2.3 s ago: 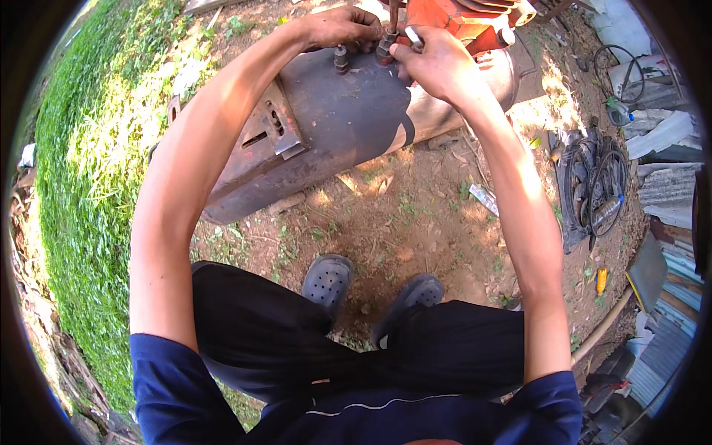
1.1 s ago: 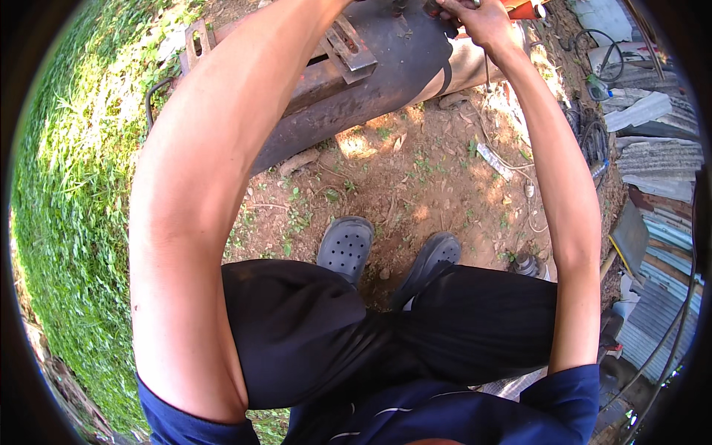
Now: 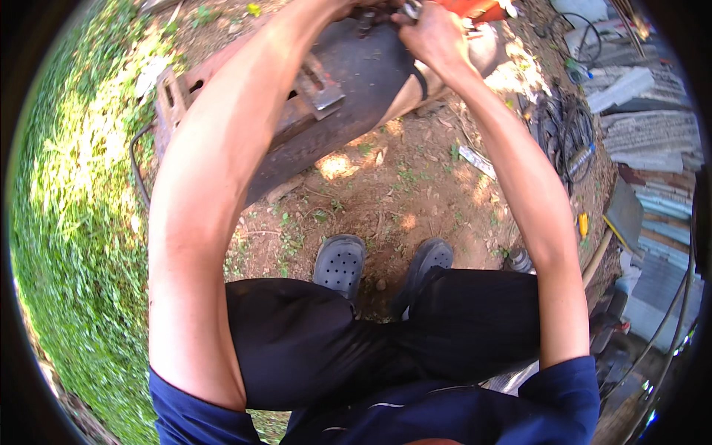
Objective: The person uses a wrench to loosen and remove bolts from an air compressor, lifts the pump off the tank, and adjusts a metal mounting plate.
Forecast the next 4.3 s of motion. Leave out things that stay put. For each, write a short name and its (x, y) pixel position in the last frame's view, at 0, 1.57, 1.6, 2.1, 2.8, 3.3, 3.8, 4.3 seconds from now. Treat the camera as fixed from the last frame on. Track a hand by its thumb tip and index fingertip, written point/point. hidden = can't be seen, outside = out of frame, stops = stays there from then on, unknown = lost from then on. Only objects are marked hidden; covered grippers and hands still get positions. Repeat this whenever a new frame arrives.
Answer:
large silver combination wrench: (418, 39) (449, 105) (452, 104) (492, 104) (490, 84) (493, 45) (497, 21) (495, 44)
left hand: (394, 3)/(391, 8) (407, 17)/(374, 6) (409, 16)/(375, 6) (401, 15)/(368, 13) (390, 16)/(367, 10) (386, 13)/(362, 10) (384, 14)/(362, 9) (392, 12)/(366, 5)
right hand: (404, 18)/(416, 14) (420, 37)/(428, 67) (421, 39)/(430, 67) (461, 44)/(467, 64) (480, 41)/(483, 47) (477, 1)/outside outside (482, 5)/outside

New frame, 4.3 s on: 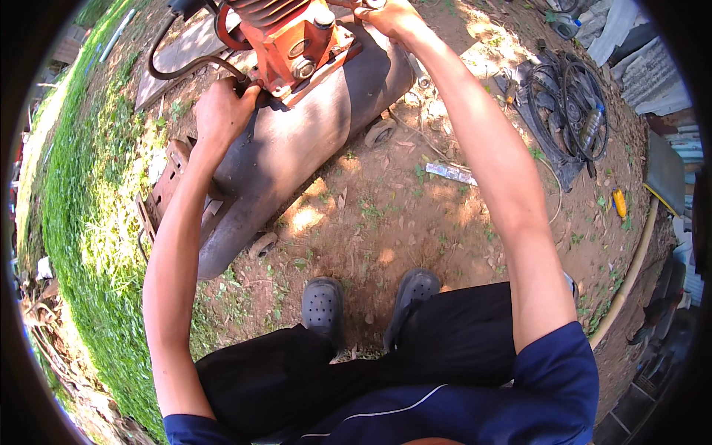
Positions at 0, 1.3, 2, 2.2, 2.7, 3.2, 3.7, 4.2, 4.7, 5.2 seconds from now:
air compressor with grey tank and red pump: (278, 145) (278, 145) (284, 155) (285, 158) (282, 164) (278, 163) (280, 156) (271, 158) (264, 165) (264, 165)
large silver combination wrench: (398, 40) (238, 157) (220, 170) (214, 177) (213, 185) (216, 179) (216, 178) (218, 171) (241, 203) (202, 229)
left hand: (254, 87)/(239, 90) (162, 164)/(161, 174) (144, 204)/(156, 205) (143, 211)/(157, 208) (145, 218)/(158, 213) (141, 216)/(161, 209) (156, 228)/(168, 228) (159, 239)/(165, 236) (167, 254)/(174, 251) (155, 223)/(142, 212)
right hand: (358, 9)/(354, 6) (180, 171)/(205, 147) (206, 187)/(218, 150) (199, 191)/(217, 151) (209, 195)/(213, 152) (204, 192)/(219, 157) (206, 189)/(221, 156) (206, 186)/(221, 157) (215, 198)/(231, 189) (160, 183)/(181, 214)

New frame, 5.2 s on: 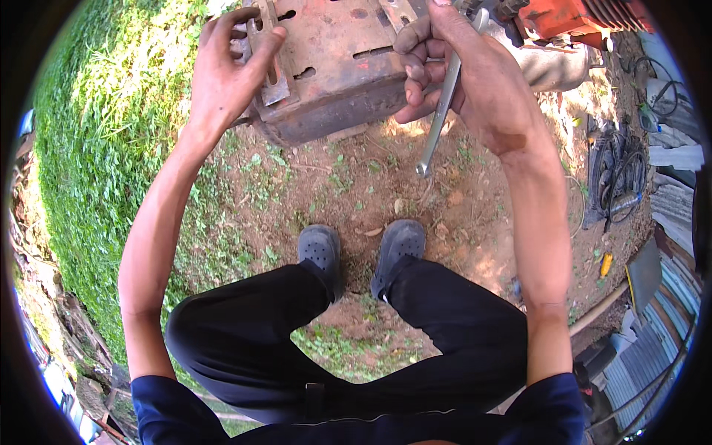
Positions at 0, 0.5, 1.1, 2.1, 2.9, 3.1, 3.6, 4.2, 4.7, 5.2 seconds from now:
large silver combination wrench: (449, 91) (498, 108) (457, 143) (432, 119) (421, 155) (406, 146) (401, 102) (390, 101) (400, 105) (458, 97)
left hand: (281, 33)/(253, 13) (287, 13)/(287, 1) (375, 42)/(405, 22) (383, 32)/(394, 24) (352, 37)/(356, 24) (354, 37)/(369, 21) (394, 33)/(400, 22) (402, 26)/(403, 14) (403, 21)/(410, 13) (409, 30)/(413, 19)
right hand: outside/(402, 47) (472, 19)/(459, 47) (498, 104)/(475, 114) (445, 163)/(437, 152) (415, 103)/(407, 105) (400, 93)/(391, 99) (412, 50)/(397, 56) (397, 60)/(383, 65) (401, 96)/(381, 111) (459, 100)/(454, 117)

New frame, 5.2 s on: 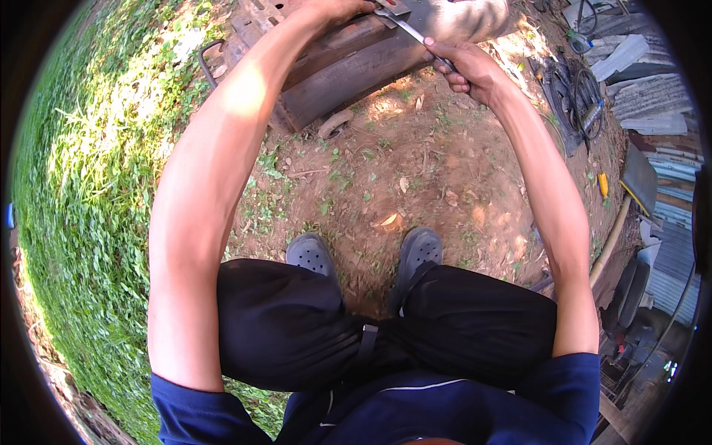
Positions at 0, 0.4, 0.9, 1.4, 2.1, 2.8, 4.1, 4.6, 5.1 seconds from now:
large silver combination wrench: (419, 38) (396, 81) (420, 84) (397, 50) (400, 64) (408, 78) (523, 106) (528, 86) (528, 86)
left hand: (363, 4)/outside outside outside outside (338, 5)/(348, 6) (370, 22)/(359, 18) (503, 122)/(501, 94) unknown
right hand: (421, 38)/(422, 58) (428, 79)/(404, 76) (397, 53)/(404, 76) (383, 21)/(383, 35) (380, 30)/(388, 45) (383, 50)/(395, 73) (518, 100)/(519, 99) (526, 79)/(529, 82) (531, 77)/(532, 79)

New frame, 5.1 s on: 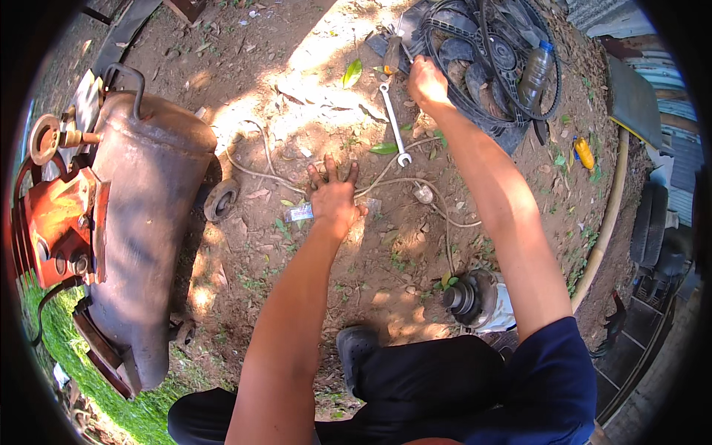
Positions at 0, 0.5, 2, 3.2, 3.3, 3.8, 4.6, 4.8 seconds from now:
smaller silver combination wrench: (406, 51) (397, 85) (157, 364) (135, 368) (131, 371) (132, 354) (147, 373) (139, 371)
left hand: (365, 212)/(354, 165) (349, 196)/(332, 166) (147, 386)/(147, 376) (106, 336)/(99, 326) (104, 342)/(97, 333) (108, 337)/(101, 322) (106, 322)/(104, 302) (101, 320)/(98, 303)
right hand: (407, 69)/(414, 68) (406, 115)/(400, 117) (168, 374)/(158, 362) (136, 374)/(136, 372) (131, 375)/(132, 377) (141, 367)/(145, 360) (149, 381)/(155, 375) (140, 380)/(145, 373)

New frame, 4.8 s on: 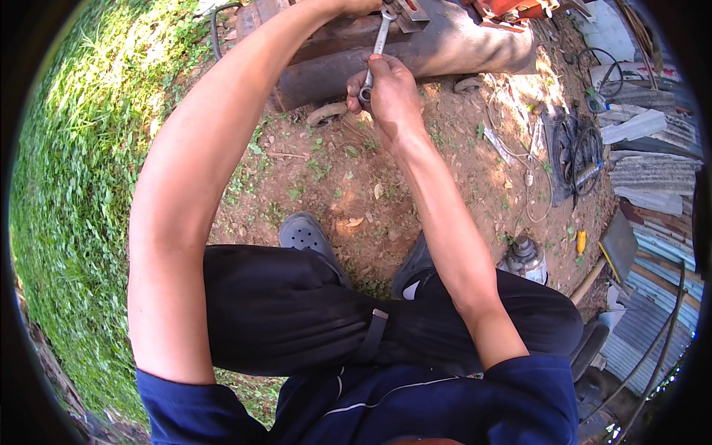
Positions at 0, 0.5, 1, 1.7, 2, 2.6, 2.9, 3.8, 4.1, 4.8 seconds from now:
smaller silver combination wrench: (376, 53) (367, 35) (436, 44) (403, 65) (386, 51) (435, 48) (435, 49) (469, 36) (438, 35) (403, 22)
left hand: outside (376, 2)/outside (374, 2)/outside outside outside outside (394, 7)/(395, 4) (401, 16)/(395, 9) (392, 15)/(386, 9) (356, 21)/(356, 6)
right hand: (378, 55)/(362, 62) (364, 28)/(345, 32) (452, 52)/(440, 68) (407, 76)/(400, 83) (384, 50)/(373, 56) (447, 53)/(433, 61) (441, 51)/(431, 62) (478, 42)/(507, 67) (442, 39)/(463, 56) (412, 26)/(416, 32)

